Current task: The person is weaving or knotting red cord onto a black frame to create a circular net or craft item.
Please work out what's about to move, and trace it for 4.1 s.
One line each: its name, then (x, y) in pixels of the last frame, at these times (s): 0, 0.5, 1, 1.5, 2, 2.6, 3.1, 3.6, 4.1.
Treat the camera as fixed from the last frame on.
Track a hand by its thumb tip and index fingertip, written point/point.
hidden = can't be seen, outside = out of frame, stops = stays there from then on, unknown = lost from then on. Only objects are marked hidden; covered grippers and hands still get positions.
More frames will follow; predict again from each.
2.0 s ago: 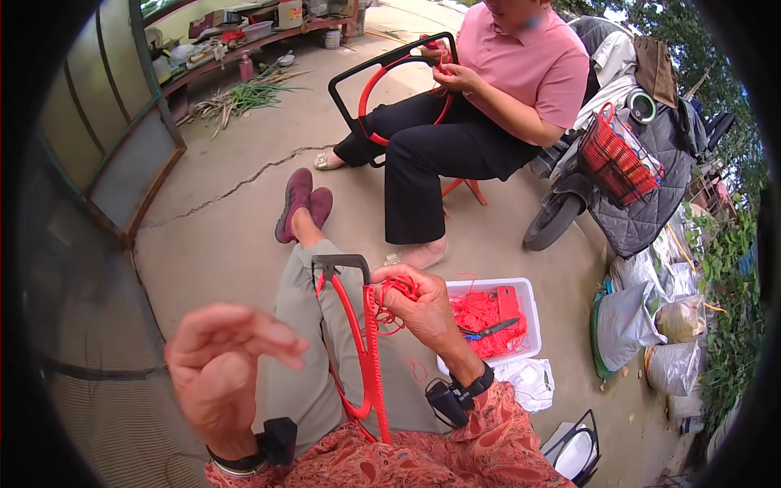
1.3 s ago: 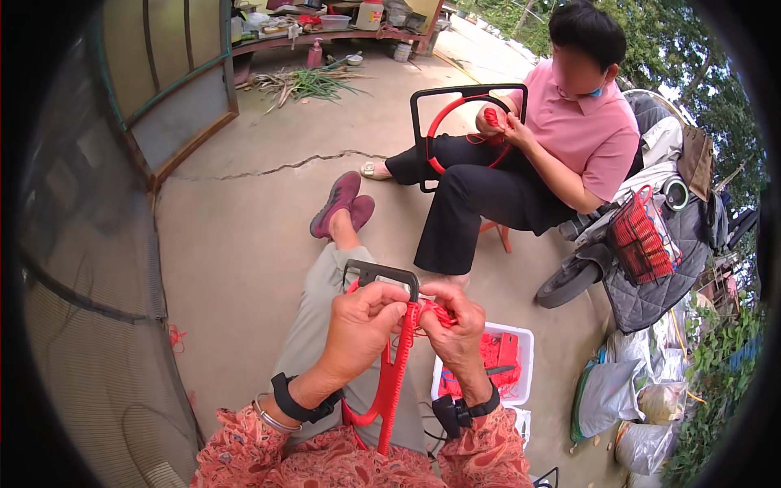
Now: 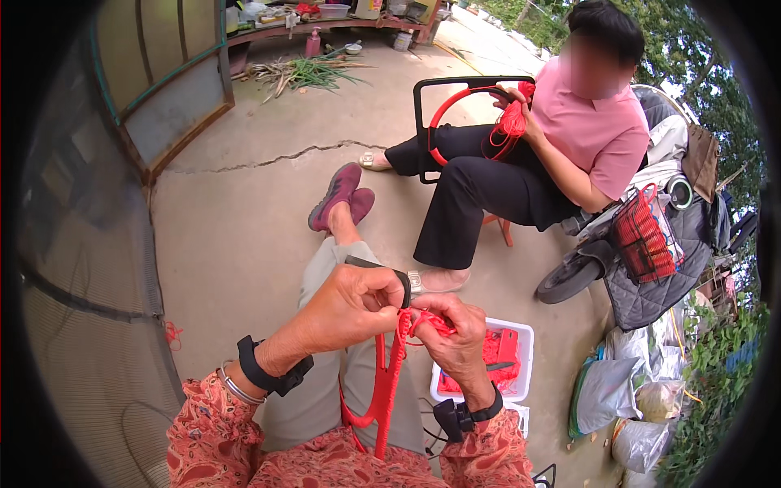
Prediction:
black frame wrapped in red cord: (386, 364) (380, 363) (370, 360) (373, 359) (386, 360) (389, 364) (386, 366) (380, 370) (380, 369)
bundle of red cord: (431, 322) (427, 318) (416, 324) (424, 315) (437, 312) (445, 310) (438, 303) (437, 296) (427, 300)
left hand: (396, 314)/(392, 310) (378, 300)/(380, 296) (369, 299)/(370, 295) (380, 302)/(377, 296) (387, 320)/(383, 321) (406, 304)/(401, 307) (403, 298)/(404, 294) (391, 295)/(395, 292) (390, 298)/(403, 287)
right hand: (413, 318)/(419, 300) (416, 312)/(411, 284) (403, 323)/(394, 307) (404, 315)/(404, 300) (424, 310)/(420, 302) (424, 302)/(424, 292) (416, 294)/(421, 297) (438, 277)/(430, 277) (433, 279)/(427, 294)

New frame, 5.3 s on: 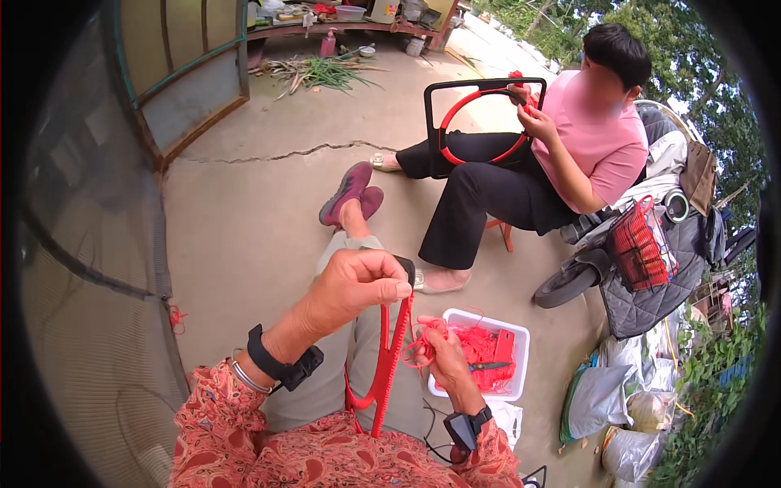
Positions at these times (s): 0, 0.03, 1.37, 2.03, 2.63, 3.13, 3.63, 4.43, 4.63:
black frame wrapped in red cord: (388, 348) (388, 348) (399, 351) (392, 352) (402, 337) (402, 348) stops
bundle of red cord: (423, 345) (422, 346) (473, 302) (415, 309) (393, 289) (401, 298) (401, 268) (513, 255) (582, 278)
left hand: (407, 285)/(399, 293) (409, 285)/(400, 294) (431, 308)/(445, 273) (414, 297)/(417, 292) (401, 276)/(396, 270) (396, 286)/(411, 282) (396, 258)/(409, 229) (398, 241)/(411, 232) (410, 254)/(421, 249)
right hand: (423, 330)/(419, 322) (422, 333)/(418, 325) (480, 293)/(474, 256) (415, 304)/(428, 265) (268, 429)/(232, 421) (416, 291)/(418, 281) (421, 297)/(425, 274) (536, 231)/(524, 225) (598, 262)/(591, 256)

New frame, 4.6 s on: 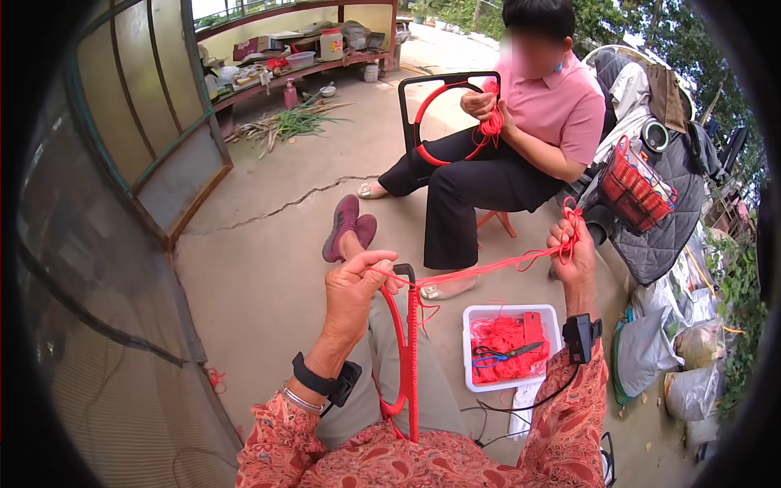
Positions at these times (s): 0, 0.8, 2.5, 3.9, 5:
bundle of red cord: (567, 234) (441, 300) (463, 314) (422, 224) (477, 257)
left hand: (386, 261)/(395, 254) (397, 271)/(396, 264) (395, 277)/(397, 282) (395, 268)/(394, 262) (392, 271)/(395, 264)
right hand: (578, 213)/(569, 211) (436, 284)/(432, 291) (455, 295)/(447, 288) (414, 201)/(403, 202) (465, 238)/(460, 252)

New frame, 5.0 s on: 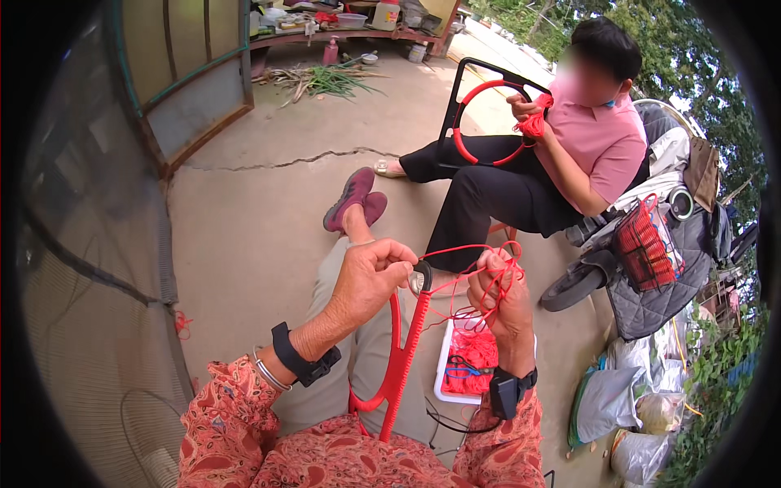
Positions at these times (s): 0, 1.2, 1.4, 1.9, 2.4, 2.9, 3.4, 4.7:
bundle of red cord: (500, 276) (429, 278) (422, 287) (312, 174) (401, 163) (497, 194) (693, 261) (419, 262)
left hand: (408, 264)/(412, 258) (413, 303)/(411, 294) (411, 297)/(410, 289) (308, 175)/(310, 169) (388, 155)/(384, 160) (474, 185)/(488, 170) (394, 275)/(403, 277) (447, 310)/(457, 322)
right hand: (495, 252)/(484, 265) (442, 263)/(422, 249) (438, 268)/(419, 247) (478, 300)/(468, 284) (500, 299)/(492, 294) (466, 207)/(480, 149) (699, 253)/(693, 267) (411, 281)/(409, 265)

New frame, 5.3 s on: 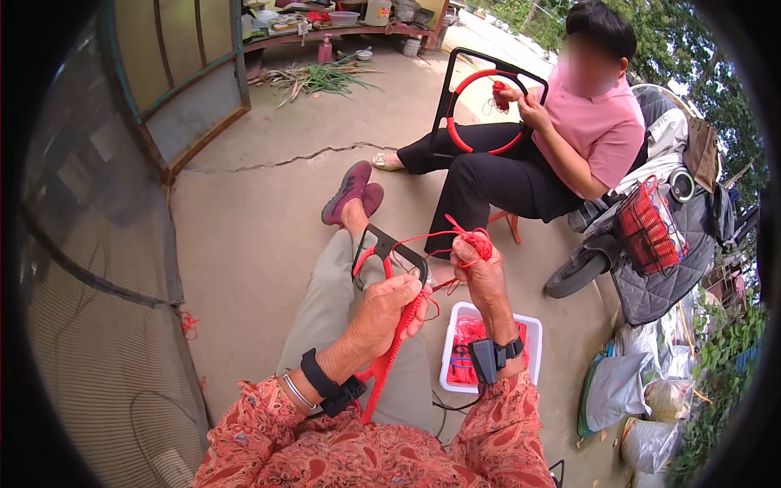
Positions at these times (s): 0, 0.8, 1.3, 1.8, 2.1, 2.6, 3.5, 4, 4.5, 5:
black frame wrapped in red cord: (393, 320) (415, 325) (416, 321) (406, 320) (409, 331) (409, 331) (397, 328) (398, 325) stops
bundle of red cord: (473, 245) (513, 333) (474, 340) (494, 319) (487, 273) (459, 245) (494, 250) (404, 282) (409, 282) (409, 278)
left hand: (416, 279)/(427, 294) (434, 298)/(446, 308) (439, 303)/(450, 310) (417, 291)/(424, 283) (443, 265)/(438, 233) (456, 234)/(460, 232) (418, 331)/(441, 316) (393, 282)/(392, 271) (409, 278)/(413, 271) (406, 273)/(411, 268)
right hand: (458, 240)/(459, 244) (520, 332)/(509, 319) (453, 335)/(446, 336) (476, 315)/(481, 322) (479, 279)/(499, 271) (469, 265)/(484, 236) (512, 253)/(504, 263) (414, 293)/(409, 294) (426, 288)/(425, 282) (439, 314)/(434, 292)

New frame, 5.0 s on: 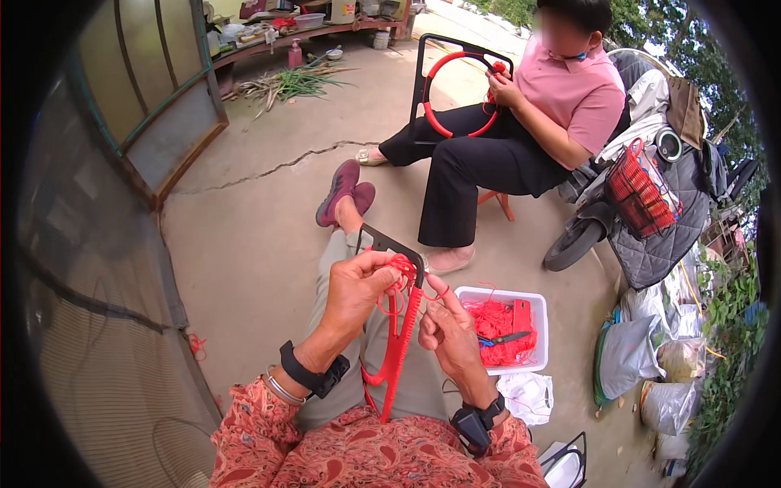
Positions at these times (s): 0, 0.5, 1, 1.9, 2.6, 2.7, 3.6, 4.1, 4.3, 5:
bundle of red cord: (399, 272) (400, 284) (511, 258) (465, 288) (500, 346) (486, 321) (478, 307) (469, 287) (462, 287) (473, 308)
left hand: (395, 268)/(400, 262) (411, 268)/(418, 269) (417, 298)/(422, 291) (419, 296)/(425, 289) (421, 294)/(427, 286) (420, 294)/(424, 284) (416, 279)/(432, 278) (422, 283)/(439, 283) (425, 283)/(442, 280) (424, 287)/(428, 292)
right hand: (435, 303)/(427, 282) (420, 272)/(412, 247) (520, 247)/(509, 252) (467, 291)/(457, 288) (487, 344)/(488, 338) (479, 329)/(478, 315) (473, 313)/(463, 305) (461, 294)/(461, 304) (452, 297)/(445, 308) (465, 313)/(474, 326)

